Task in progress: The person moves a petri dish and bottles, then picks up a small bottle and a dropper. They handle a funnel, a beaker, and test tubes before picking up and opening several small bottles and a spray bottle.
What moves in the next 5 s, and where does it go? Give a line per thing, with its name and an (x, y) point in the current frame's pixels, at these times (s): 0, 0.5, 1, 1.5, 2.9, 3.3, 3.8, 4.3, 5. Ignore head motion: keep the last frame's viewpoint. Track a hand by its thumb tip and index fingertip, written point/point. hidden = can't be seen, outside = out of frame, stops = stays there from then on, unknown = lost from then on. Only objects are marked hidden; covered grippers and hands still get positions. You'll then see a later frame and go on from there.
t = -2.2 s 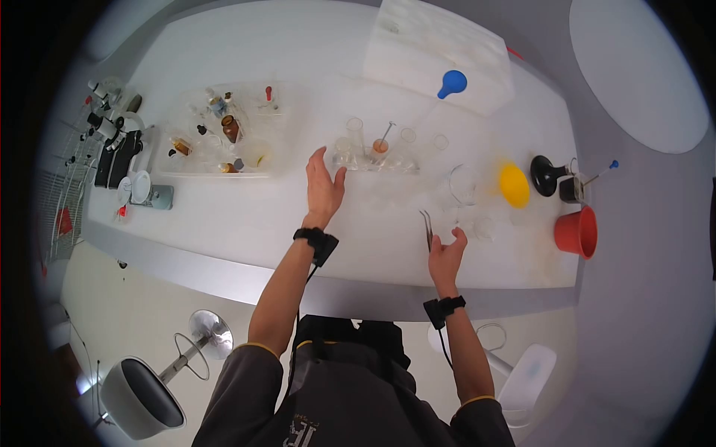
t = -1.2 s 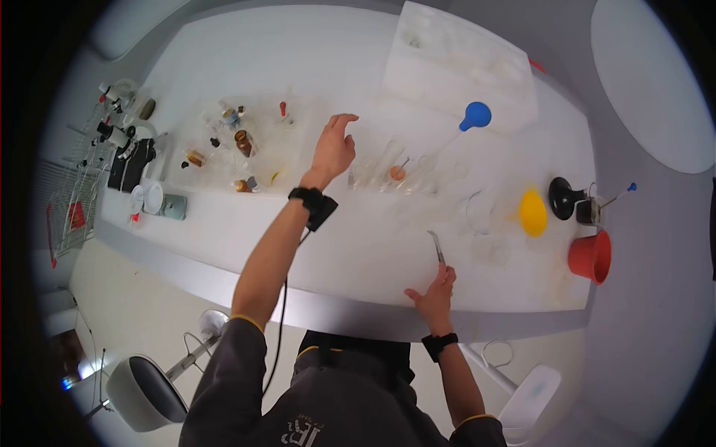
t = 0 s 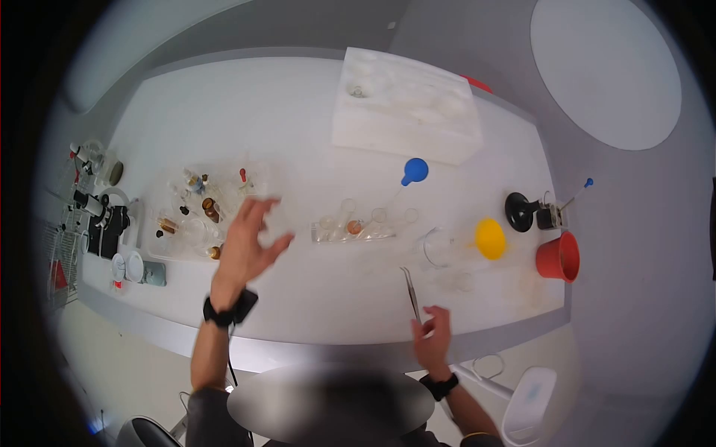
small glass petri dish: (272, 221) (294, 333) (304, 325) (328, 289) (342, 283) (302, 304) (177, 251) hidden hidden
left hand: (288, 238)/(278, 203) (308, 337)/(287, 318) (318, 328)/(294, 313) (338, 296)/(318, 278) (349, 296)/(326, 277) (314, 313)/(295, 291) (188, 265)/(173, 250) (201, 250)/(182, 219) (204, 244)/(199, 214)
right hand: (414, 321)/(425, 310) (428, 146)/(429, 128) (420, 139)/(423, 127) (432, 152)/(431, 144) (449, 195)/(449, 181) (421, 291)/(422, 281) (271, 329)/(267, 317) (234, 305)/(233, 294) (256, 303)/(257, 293)

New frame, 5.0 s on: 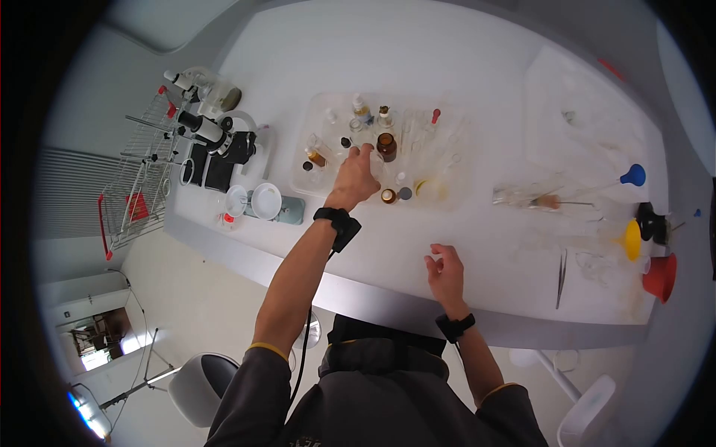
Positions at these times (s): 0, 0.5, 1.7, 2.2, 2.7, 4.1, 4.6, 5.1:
small glass petri dish: hidden (340, 208) (365, 240) stops
small clear glass bottle: hidden hidden hidden hidden (316, 219) (333, 238) stops
left hand: (373, 184)/(371, 149) (349, 224)/(334, 179) (322, 185)/(308, 167) (323, 183)/(317, 168) (316, 229)/(309, 212) (310, 167)/(298, 150) (314, 159)/(309, 152) (315, 158)/(311, 153)

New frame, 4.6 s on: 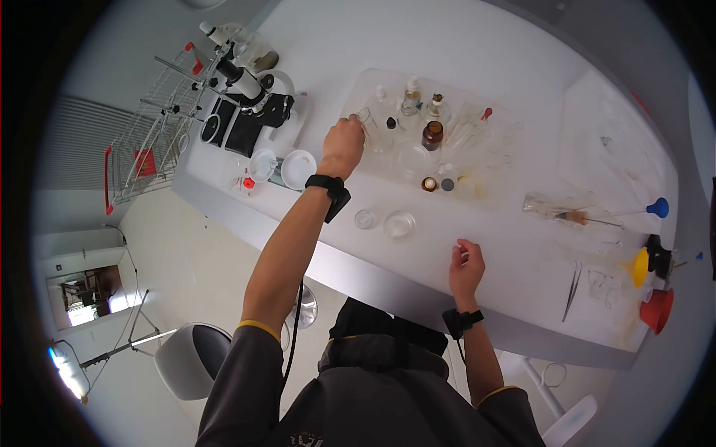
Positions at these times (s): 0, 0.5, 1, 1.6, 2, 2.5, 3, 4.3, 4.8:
large glass petri dish: (412, 160) (412, 160) (412, 160) (412, 160) (412, 160) (412, 160) (412, 160) (408, 158) (435, 225)
amber dropper bottle with white top: (360, 130) (361, 129) (339, 159) (350, 205) stops
small bottle with black cap: hidden hidden (313, 169) (326, 193) (333, 207) (340, 221) stops
left hand: (357, 134)/(352, 126) (357, 133)/(354, 127) (328, 170)/(326, 155) (344, 214)/(345, 201) (349, 210)/(345, 197) (350, 229)/(333, 192) (369, 188)/(361, 161) (409, 181)/(406, 139) (428, 251)/(446, 182)

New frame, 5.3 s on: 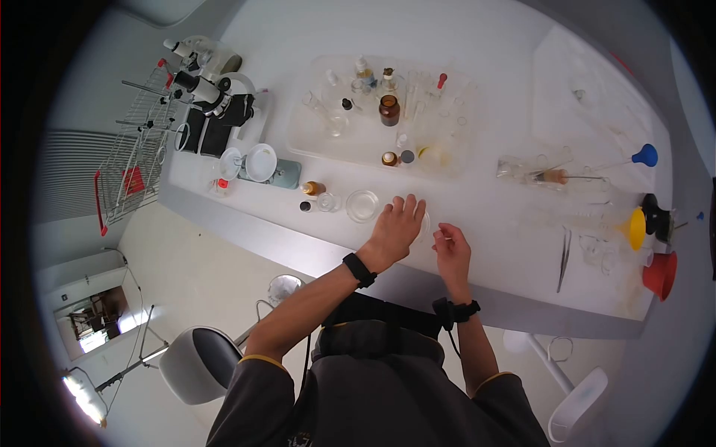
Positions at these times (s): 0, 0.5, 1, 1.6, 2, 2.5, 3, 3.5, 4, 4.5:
clear glass flask: (360, 89) (360, 89) (360, 89) (359, 88) (402, 148) (409, 159) (362, 93) (363, 91) (373, 103) (374, 106)
left hand: (400, 242)/(419, 201) (390, 191)/(378, 146) (333, 129)/(311, 103) (302, 110)/(312, 101) (309, 106)/(312, 105) (290, 119)/(295, 90) (234, 221)/(227, 209) (258, 215)/(255, 206) (284, 226)/(283, 216) (281, 226)/(281, 216)
right hand: (438, 232)/(440, 226) (452, 213)/(458, 204) (360, 112)/(358, 84) (355, 94)/(359, 77) (376, 150)/(400, 128) (386, 165)/(407, 143) (352, 102)/(351, 84) (348, 101)/(361, 72) (348, 117)/(376, 92) (347, 124)/(375, 104)

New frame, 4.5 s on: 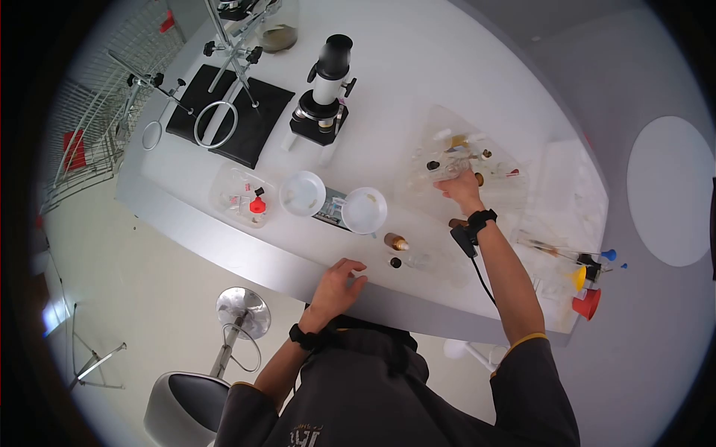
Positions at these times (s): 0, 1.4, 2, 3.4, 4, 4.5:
clear glass flask: (450, 168) (437, 177) (433, 180) (437, 178) (438, 180) (462, 183)
right hand: (432, 182)/(452, 167) (427, 192)/(443, 172) (423, 199)/(436, 172) (426, 196)/(436, 174) (421, 197)/(434, 172) (436, 197)/(450, 178)

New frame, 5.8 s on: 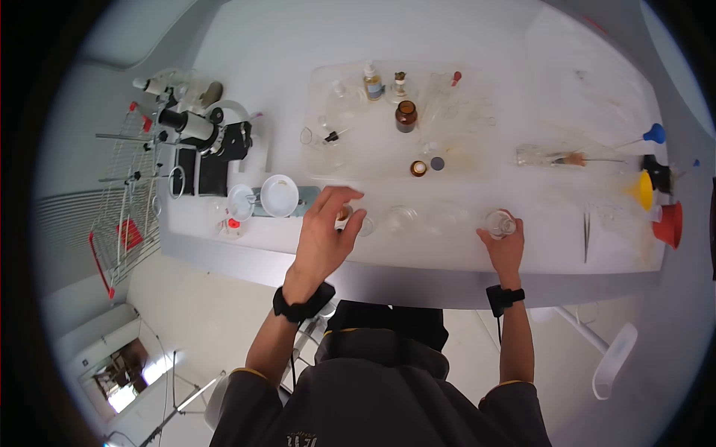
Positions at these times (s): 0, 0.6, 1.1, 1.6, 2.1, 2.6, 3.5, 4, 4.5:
clear glass flask: (499, 223) (505, 224) (506, 224) (511, 218) (518, 209) stops
clear glass beaker: (311, 137) (325, 123) (321, 125) (321, 125) (271, 138) (475, 250) (486, 233) stops
left hand: (360, 214)/(359, 198) (350, 151)/(352, 147) (343, 169)/(341, 153) (339, 170)/(336, 156) (347, 166)/(336, 143) (480, 268)/(482, 262) (488, 239)/(485, 230) (479, 244)/(486, 221) (492, 237)/(489, 220)
right hand: (480, 234)/(499, 212) (481, 235)/(505, 213) (482, 235)/(504, 213) (487, 229)/(509, 208) (495, 222)/(518, 204) (505, 276)/(525, 261) (545, 288)/(552, 270) (541, 291)/(546, 274) (541, 288)/(546, 272)

